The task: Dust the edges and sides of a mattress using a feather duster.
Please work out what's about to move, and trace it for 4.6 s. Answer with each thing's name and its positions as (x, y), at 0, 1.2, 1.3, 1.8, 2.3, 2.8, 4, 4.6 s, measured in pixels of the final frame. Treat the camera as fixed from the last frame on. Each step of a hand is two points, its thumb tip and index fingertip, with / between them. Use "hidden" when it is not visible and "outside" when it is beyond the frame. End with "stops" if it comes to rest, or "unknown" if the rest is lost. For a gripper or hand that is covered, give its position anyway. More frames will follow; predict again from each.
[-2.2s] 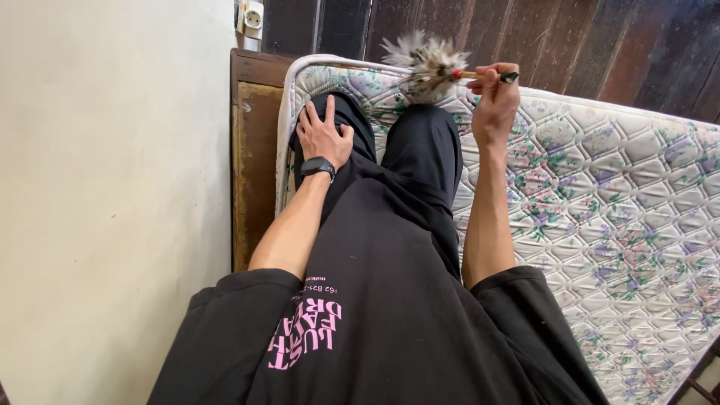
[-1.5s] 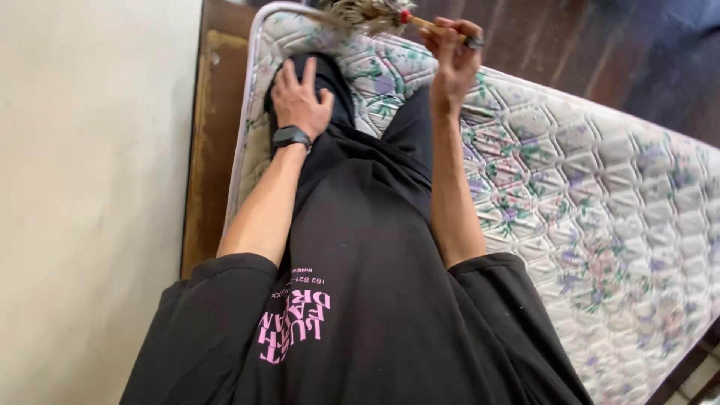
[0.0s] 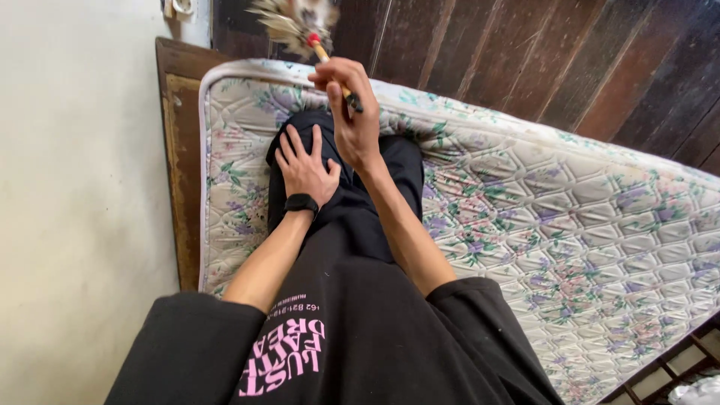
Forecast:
feather duster with wooden handle: (308, 30) (295, 80) (332, 88) (359, 59) (379, 101) (417, 62) (341, 88) (452, 93)
right hand: (334, 86)/(317, 72) (308, 116)/(313, 115) (337, 117)/(343, 115) (349, 113)/(337, 104) (400, 121)/(398, 123) (410, 108)/(407, 105) (384, 121)/(378, 104) (455, 120)/(448, 114)

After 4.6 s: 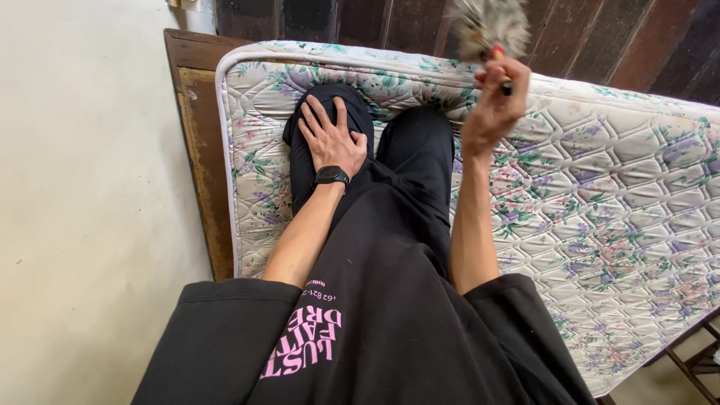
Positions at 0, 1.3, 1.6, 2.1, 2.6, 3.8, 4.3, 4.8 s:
feather duster with wooden handle: (495, 42) (256, 1) (256, 37) (440, 19) (369, 59) (478, 69) (356, 50) (494, 59)
right hand: (500, 72)/(489, 68) (298, 31)/(289, 25) (308, 34)/(303, 35) (414, 37)/(403, 28) (403, 70)/(401, 68) (498, 76)/(496, 72) (406, 73)/(397, 72) (517, 63)/(506, 60)

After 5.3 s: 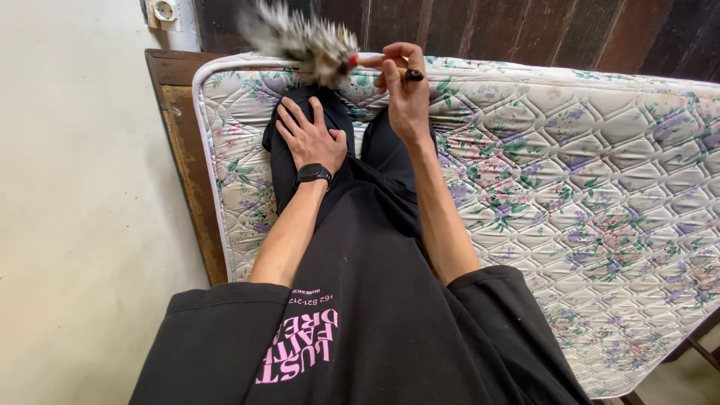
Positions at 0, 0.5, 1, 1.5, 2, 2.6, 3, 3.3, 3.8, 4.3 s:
feather duster with wooden handle: (336, 54) (468, 40) (338, 56) (473, 41) (345, 57) (443, 30) (306, 60) (435, 65) (336, 53) (444, 75)
left hand: (330, 136)/(309, 100) (331, 135)/(310, 101) (331, 136)/(310, 101) (331, 136)/(311, 100) (332, 136)/(311, 101) (333, 135)/(312, 100) (334, 133)/(312, 100) (337, 132)/(315, 99) (335, 136)/(315, 104) (287, 150)/(257, 127)
right hand: (387, 59)/(387, 55) (465, 67)/(462, 55) (382, 68)/(380, 58) (475, 52)/(474, 51) (398, 75)/(396, 73) (438, 84)/(434, 80) (351, 97)/(343, 98) (472, 77)/(464, 83) (367, 98)/(358, 97) (462, 88)/(458, 82)

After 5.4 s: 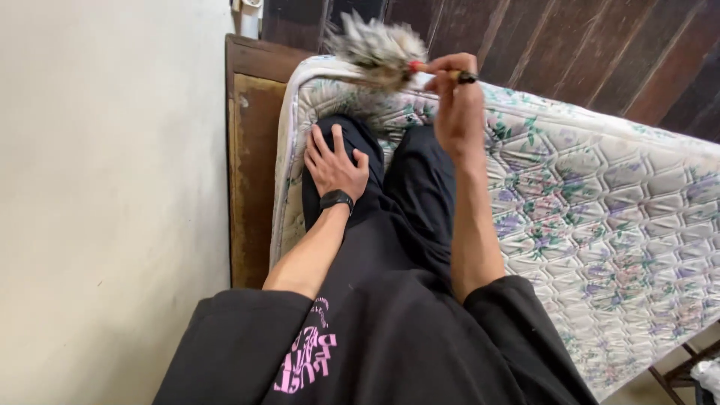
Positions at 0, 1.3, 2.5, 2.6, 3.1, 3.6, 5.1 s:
feather duster with wooden handle: (399, 62) (476, 61) (432, 40) (393, 50) (506, 94) (429, 84) (586, 196)
right hand: (444, 68)/(435, 70) (493, 55)/(490, 58) (426, 99)/(423, 93) (418, 105)/(410, 102) (537, 107)/(529, 106) (439, 124)/(429, 121) (573, 215)/(559, 206)

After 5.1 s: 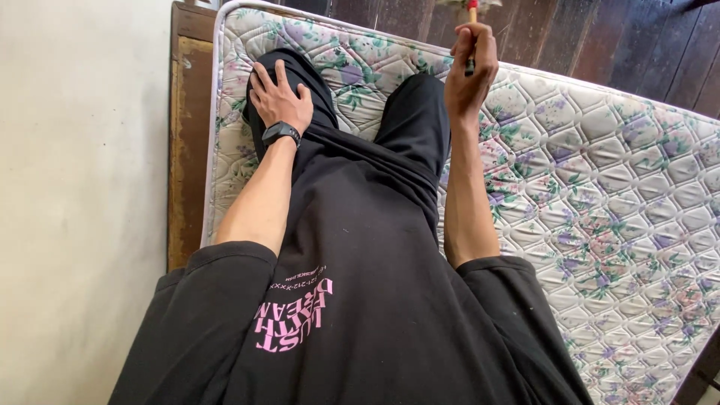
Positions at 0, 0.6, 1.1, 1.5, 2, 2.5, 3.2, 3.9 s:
feather duster with wooden handle: (472, 4) outside outside outside outside outside outside outside
left hand: (299, 86)/(278, 61) (364, 100)/(350, 52) (349, 73)/(331, 39) (342, 65)/(324, 35) (341, 61)/(325, 33) (343, 60)/(327, 34) (334, 61)/(322, 34) (356, 57)/(345, 32)
right hand: (468, 31)/(457, 36) outside outside/(476, 5) outside outside outside (518, 8)/(516, 10) outside

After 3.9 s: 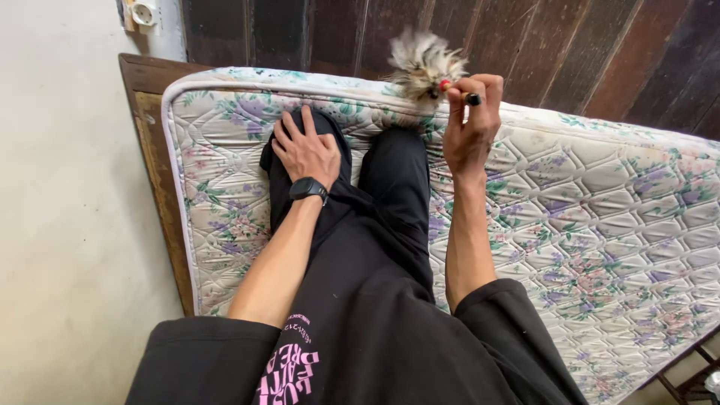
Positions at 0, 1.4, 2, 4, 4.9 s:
feather duster with wooden handle: (435, 77) (352, 71) (448, 107) (417, 97) (553, 117)
left hand: (318, 137)/(304, 107) (306, 130)/(293, 114) (308, 127)/(296, 115) (362, 136)/(350, 127) (390, 150)/(379, 135)
right hand: (454, 89)/(454, 88) (363, 106)/(358, 103) (466, 122)/(472, 132) (425, 147)/(424, 143) (548, 153)/(537, 150)

